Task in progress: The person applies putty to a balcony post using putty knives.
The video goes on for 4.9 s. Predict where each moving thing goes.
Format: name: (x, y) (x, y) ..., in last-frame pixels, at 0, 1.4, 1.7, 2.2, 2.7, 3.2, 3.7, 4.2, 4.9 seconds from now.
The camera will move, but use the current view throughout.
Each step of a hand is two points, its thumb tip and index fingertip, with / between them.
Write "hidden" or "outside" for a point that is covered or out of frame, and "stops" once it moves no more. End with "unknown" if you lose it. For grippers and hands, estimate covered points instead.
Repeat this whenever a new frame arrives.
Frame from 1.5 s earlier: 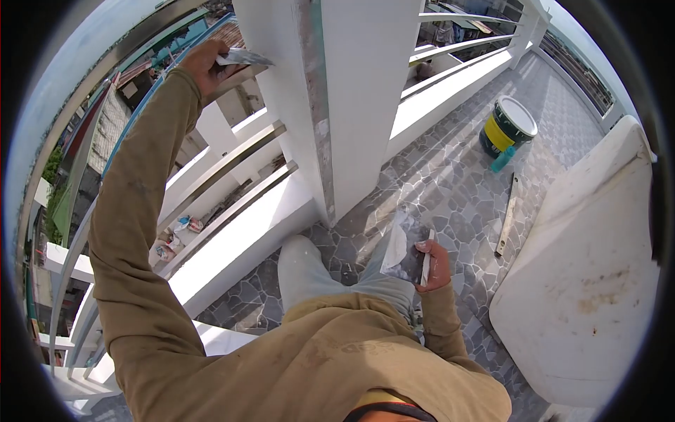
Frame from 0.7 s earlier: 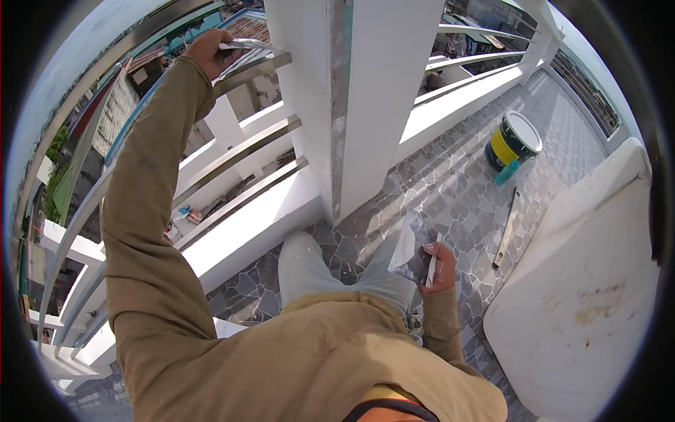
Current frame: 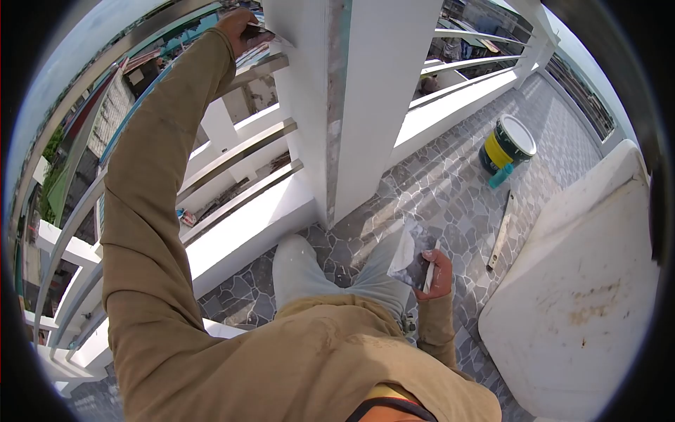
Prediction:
wide steel putty knife: (266, 34) (240, 30) (257, 54) (271, 52) (255, 24) (257, 51) (269, 25) (246, 157) (249, 157)
wide steel putty knife with putty blob: (416, 256) (407, 257) (409, 258) (411, 259) (412, 253) (416, 253) (409, 254) (406, 256) (393, 271)
left hand: (257, 19)/(258, 25) (228, 18)/(234, 20) (241, 36)/(243, 37) (257, 33)/(257, 37) (241, 12)/(244, 17) (242, 39)/(240, 40) (252, 10)/(253, 15) (221, 143)/(231, 138) (248, 163)/(244, 150)
right hand: (428, 252)/(418, 242) (422, 255)/(413, 243) (422, 256)/(413, 246) (424, 257)/(418, 249) (426, 251)/(417, 243) (430, 252)/(423, 243) (422, 252)/(413, 240) (419, 253)/(410, 243) (400, 269)/(393, 261)

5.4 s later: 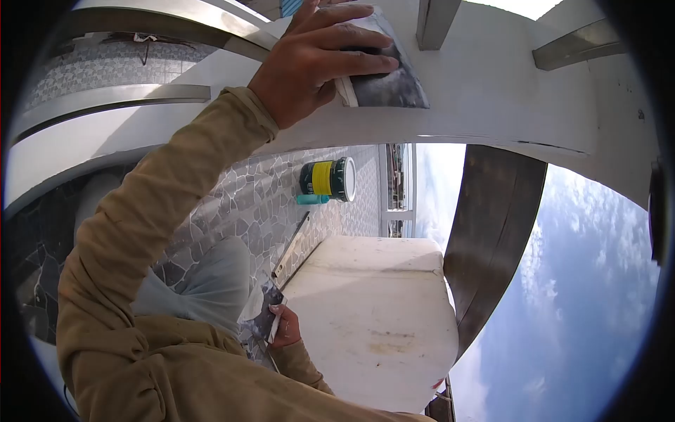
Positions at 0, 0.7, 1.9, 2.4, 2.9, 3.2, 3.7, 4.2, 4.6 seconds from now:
wide steel putty knife: (378, 65) (392, 64) (402, 91) (451, 73) (456, 126) (314, 255) (301, 315) (330, 148) (381, 48)
wide steel putty knife with putty blob: (264, 309) (259, 300) (264, 299) (263, 302) (260, 290) (296, 270) (312, 279) (311, 264) (305, 252)
left hand: (361, 69)/(400, 61) (372, 62)/(406, 60) (400, 104)/(391, 86) (444, 86)/(437, 71) (438, 141)/(453, 114) (300, 257)/(330, 241) (288, 332)/(310, 332) (312, 183)/(351, 164) (362, 64)/(399, 56)
right hand: (271, 308)/(264, 304) (268, 298)/(262, 295) (276, 297)/(270, 293) (276, 301)/(269, 296) (273, 292)/(266, 286) (311, 275)/(300, 259) (330, 273)/(315, 263) (324, 261)/(309, 244) (321, 256)/(307, 237)

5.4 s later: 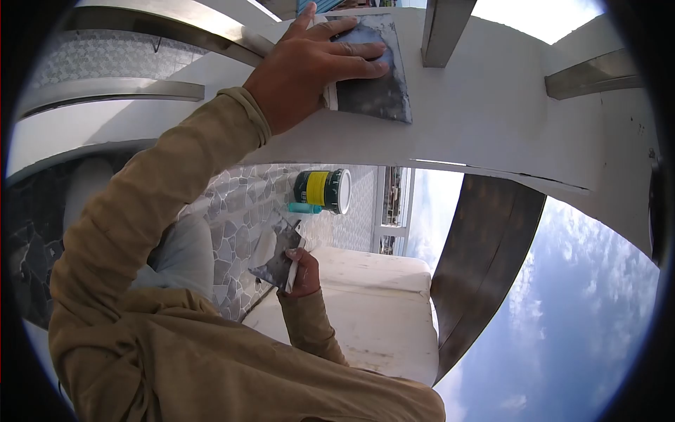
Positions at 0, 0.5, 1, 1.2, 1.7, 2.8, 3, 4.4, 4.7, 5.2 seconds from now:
wide steel putty knife: (366, 68) (357, 78) (380, 64) (381, 65) (370, 65) (402, 82) (405, 85) (370, 62) (350, 94) (382, 116)
wide steel putty knife with putty blob: (276, 254) (281, 259) (280, 257) (280, 257) (279, 253) (287, 267) (287, 267) (286, 260) (280, 256) (280, 259)
left hand: (343, 79)/(386, 71) (328, 90)/(374, 86) (343, 64)/(401, 58) (344, 60)/(403, 57) (349, 77)/(381, 61) (346, 81)/(410, 79) (351, 83)/(412, 81) (331, 71)/(386, 65) (293, 94)/(363, 85) (345, 145)/(363, 115)
right hand: (291, 253)/(276, 238) (295, 260)/(282, 244) (296, 258)/(285, 244) (294, 257)/(284, 242) (293, 256)/(284, 242) (301, 271)/(292, 256) (301, 272)/(293, 257) (302, 266)/(289, 245) (295, 263)/(283, 243) (295, 265)/(283, 245)

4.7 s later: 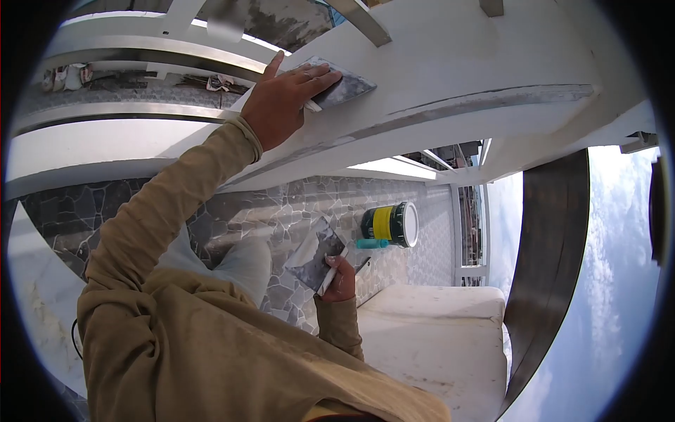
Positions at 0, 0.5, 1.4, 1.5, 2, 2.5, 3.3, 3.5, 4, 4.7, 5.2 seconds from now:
wide steel putty knife: (334, 84) (335, 77) (395, 53) (405, 62) (367, 78) (365, 55) (389, 135) (334, 108) (353, 147) (321, 134) (312, 130)
wide steel putty knife with putty blob: (317, 255) (318, 259) (325, 271) (326, 270) (326, 269) (326, 272) (321, 270) (326, 271) (321, 272) (327, 285) (317, 275)
left hand: (294, 95)/(339, 73) (312, 104)/(322, 82) (381, 70)/(385, 50) (388, 84)/(396, 59) (354, 105)/(348, 96) (342, 74)/(339, 65) (358, 158)/(378, 127) (321, 137)/(336, 106) (331, 178)/(348, 140) (313, 152)/(334, 135) (283, 146)/(318, 125)
right hand: (331, 261)/(322, 244) (333, 265)/(323, 247) (338, 278)/(331, 262) (339, 276)/(332, 261) (341, 276)/(332, 257) (341, 280)/(333, 261) (336, 276)/(330, 263) (338, 279)/(333, 265) (335, 280)/(329, 264) (340, 291)/(337, 278) (333, 281)/(327, 264)

